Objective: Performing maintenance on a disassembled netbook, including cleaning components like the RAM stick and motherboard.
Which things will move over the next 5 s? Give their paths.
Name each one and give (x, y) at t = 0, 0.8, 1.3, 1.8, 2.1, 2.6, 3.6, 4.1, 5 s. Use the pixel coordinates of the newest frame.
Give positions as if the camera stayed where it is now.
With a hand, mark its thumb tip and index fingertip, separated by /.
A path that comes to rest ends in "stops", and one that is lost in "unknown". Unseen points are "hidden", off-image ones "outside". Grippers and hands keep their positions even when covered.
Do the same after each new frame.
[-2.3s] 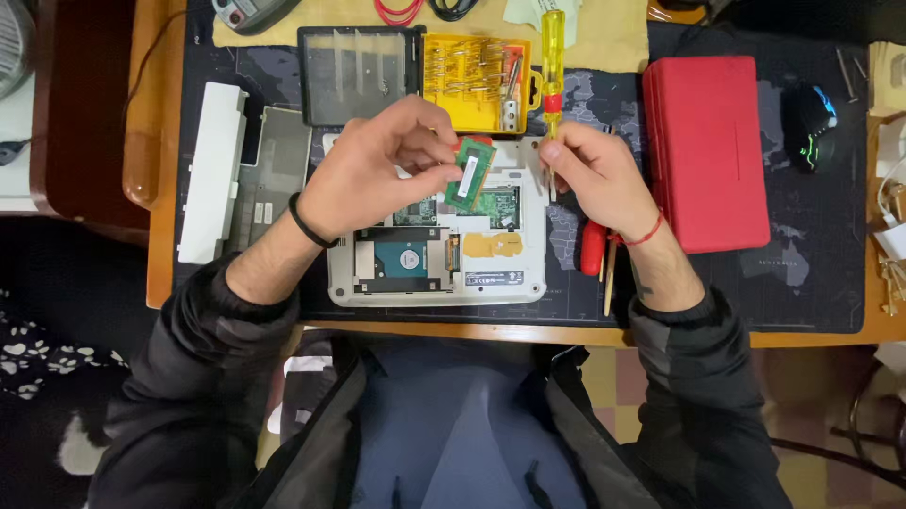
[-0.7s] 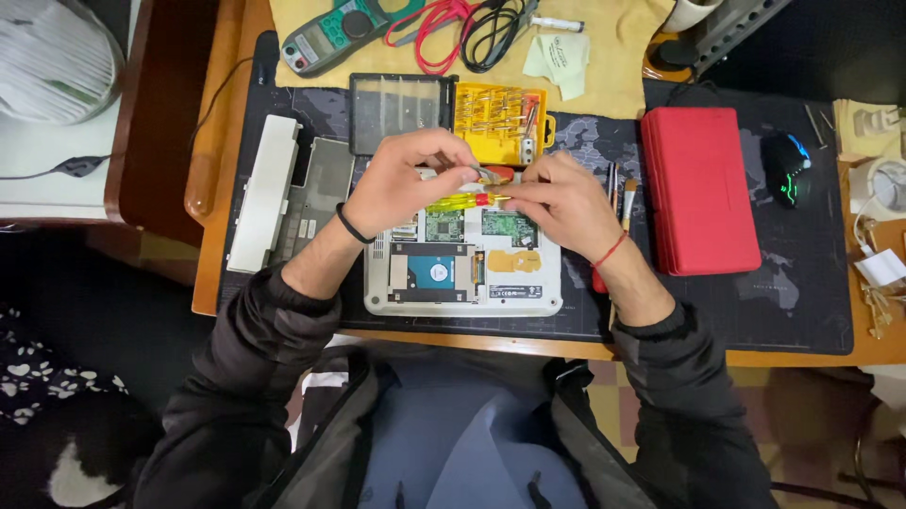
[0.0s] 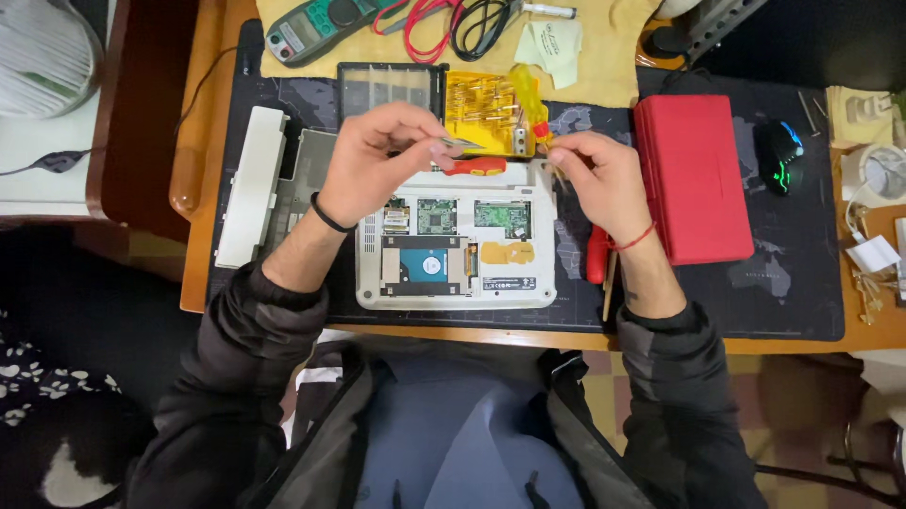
green RAM stick: (459, 143) (473, 204) (489, 210) (493, 204) (483, 212) (469, 221) (482, 201) (473, 206) (482, 185)
yellow-handled screwdriver: (541, 130) (589, 218) (575, 210) (570, 167) stops
left hand: (451, 147)/(453, 135) (450, 199)/(464, 193) (461, 216)/(475, 210) (471, 218)/(483, 203) (462, 226)/(472, 198) (448, 223)/(459, 213) (442, 192)/(449, 196) (436, 196)/(443, 200) (448, 171)/(455, 176)
right hand: (550, 151)/(546, 147) (590, 245)/(589, 243) (573, 236)/(577, 239) (562, 205)/(557, 198) (523, 194)/(509, 184) (496, 198)/(488, 191) (513, 188)/(507, 181) (506, 196)/(499, 189) (645, 240)/(644, 232)

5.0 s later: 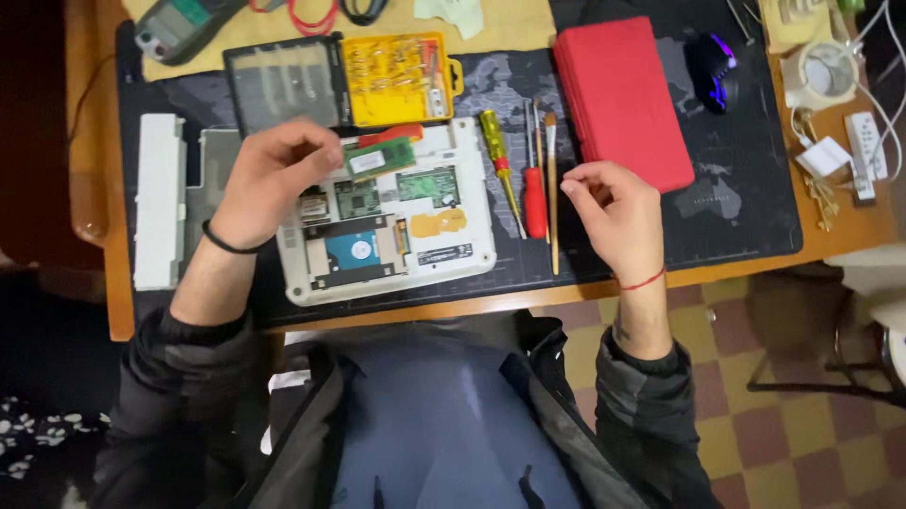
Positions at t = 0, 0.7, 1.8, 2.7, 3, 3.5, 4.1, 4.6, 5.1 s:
green RAM stick: (378, 157) (370, 162) (345, 165) (339, 159) (339, 154) (339, 164) (340, 155) (337, 151) (335, 141)
wooden-handled paintbrush: (552, 195) (570, 176) (466, 184) (414, 146) (400, 154) (415, 152) (433, 142) (436, 135) (416, 145)
left hand: (338, 149)/(346, 153) (332, 152)/(332, 160) (307, 156)/(310, 160) (304, 155)/(308, 154) (303, 153)/(307, 153) (311, 156)/(310, 162) (302, 154)/(302, 160) (300, 151)/(301, 154) (297, 143)/(299, 148)
right hand: (571, 185)/(568, 177) (550, 239)/(564, 235) (501, 246)/(488, 204) (472, 129)/(481, 119) (427, 145)/(399, 135) (386, 156)/(393, 144) (407, 135)/(409, 134) (405, 131)/(406, 126) (388, 147)/(388, 136)

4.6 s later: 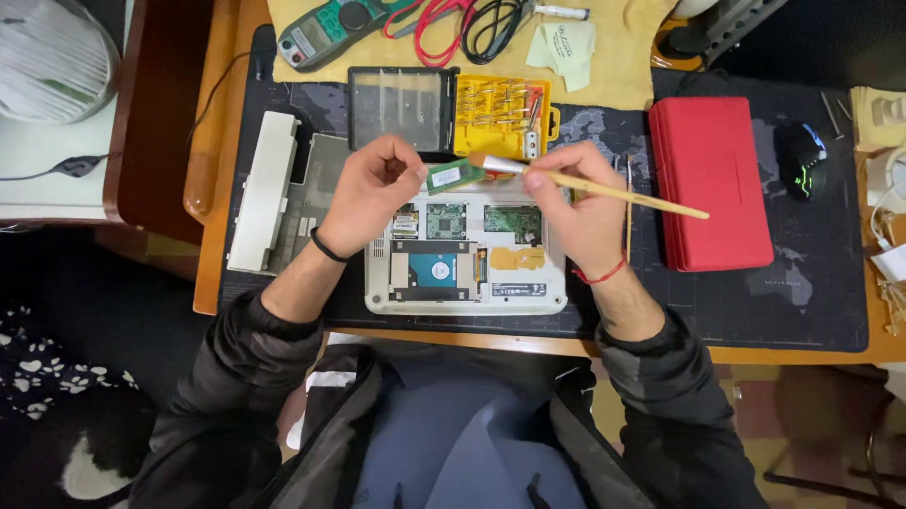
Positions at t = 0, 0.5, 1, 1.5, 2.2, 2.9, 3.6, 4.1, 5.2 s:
wooden-handled paintbrush: (590, 187) (568, 192) (554, 203) (575, 191) (579, 195) (586, 195) (598, 186) (591, 192) (608, 183)
right hand: (530, 170)/(533, 166) (510, 182)/(514, 172) (496, 195)/(500, 186) (518, 177)/(519, 170) (517, 184)/(524, 175) (521, 178)/(527, 172) (537, 167)/(540, 160) (529, 179)/(530, 172) (546, 166)/(549, 161)

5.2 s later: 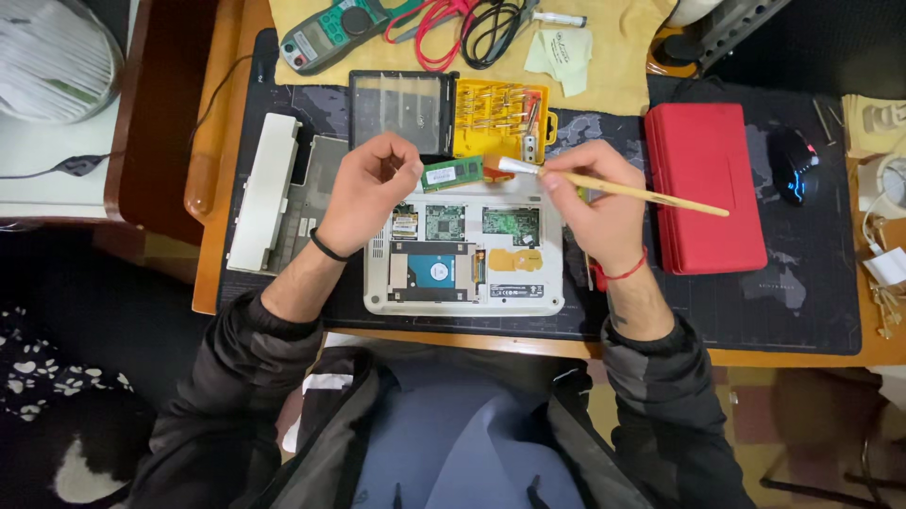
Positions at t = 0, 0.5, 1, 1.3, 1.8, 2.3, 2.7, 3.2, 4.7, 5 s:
green RAM stick: (453, 173) (452, 170) (462, 183) (459, 182) (451, 168) (453, 171) (454, 171) (454, 171) (463, 197) (490, 223)
wooden-handled paintbrush: (604, 185) (604, 186) (559, 203) (572, 194) (590, 191) (592, 189) (606, 181) (602, 185) (582, 189) (562, 197)
left hand: (416, 161)/(419, 171) (417, 162)/(418, 169) (429, 174)/(429, 182) (427, 174)/(428, 180) (416, 160)/(417, 165) (419, 163)/(420, 168) (420, 161)/(421, 167) (421, 163)/(420, 168) (431, 171)/(445, 174) (466, 186)/(480, 196)
right hand: (544, 168)/(547, 164) (542, 172)/(541, 167) (502, 197)/(504, 185) (516, 182)/(516, 172) (532, 173)/(532, 168) (534, 173)/(538, 168) (552, 161)/(553, 157) (544, 169)/(548, 164) (537, 167)/(523, 159) (510, 184)/(504, 175)

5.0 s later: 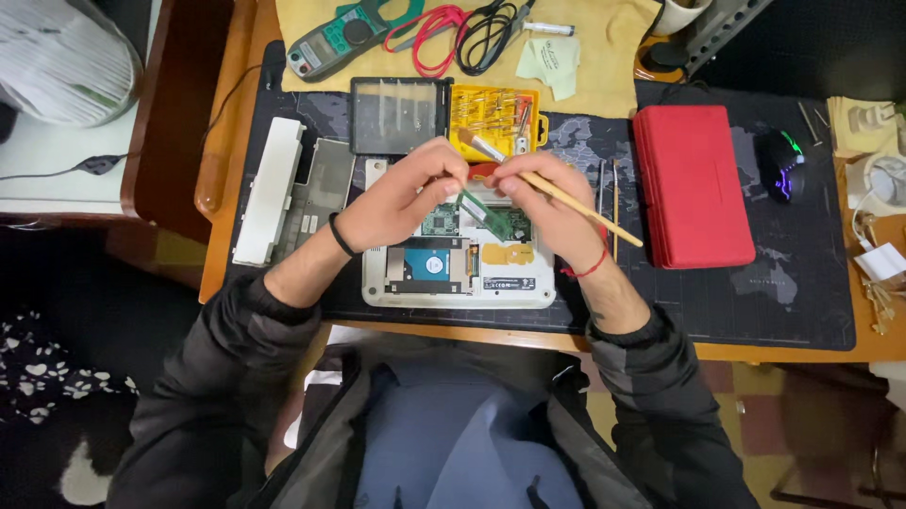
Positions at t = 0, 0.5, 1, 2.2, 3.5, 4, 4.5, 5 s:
green RAM stick: (481, 212) (495, 216) (487, 218) (496, 183) (469, 182) (462, 179) (458, 172) (455, 166)
wooden-handled paintbrush: (549, 188) (539, 203) (541, 200) (568, 181) (558, 193) (572, 182) (584, 176) (591, 170)
left hand: (458, 177)/(472, 187) (473, 173)/(490, 186) (482, 182)/(490, 185) (460, 184)/(465, 186) (438, 169)/(443, 177) (431, 165)/(434, 174) (423, 159)/(428, 166) (423, 155)/(424, 162)
right hand: (500, 177)/(494, 168) (491, 189)/(494, 178) (489, 189)/(499, 177) (526, 156)/(544, 153) (501, 182)/(508, 180) (521, 166)/(523, 166) (536, 160)/(538, 161) (544, 153)/(545, 154)

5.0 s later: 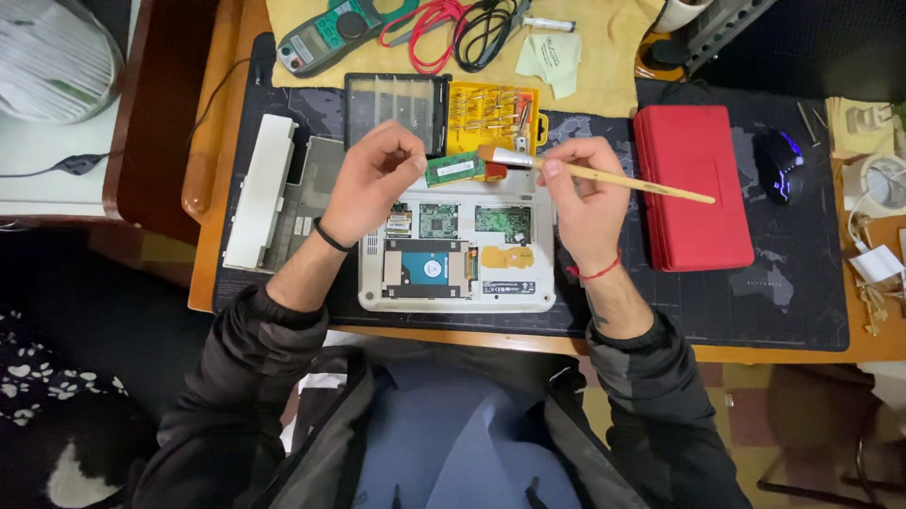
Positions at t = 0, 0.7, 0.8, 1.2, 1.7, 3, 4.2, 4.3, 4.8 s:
wooden-handled paintbrush: (595, 174) (557, 191) (564, 191) (570, 180) (598, 173) (591, 172) (578, 180) (577, 179) (599, 170)
right hand: (546, 156)/(547, 157) (503, 183)/(507, 175) (508, 183)/(512, 176) (519, 172)/(520, 165) (550, 158)/(551, 158) (542, 158)/(538, 156) (530, 166)/(530, 163) (527, 167)/(527, 162) (551, 155)/(547, 153)

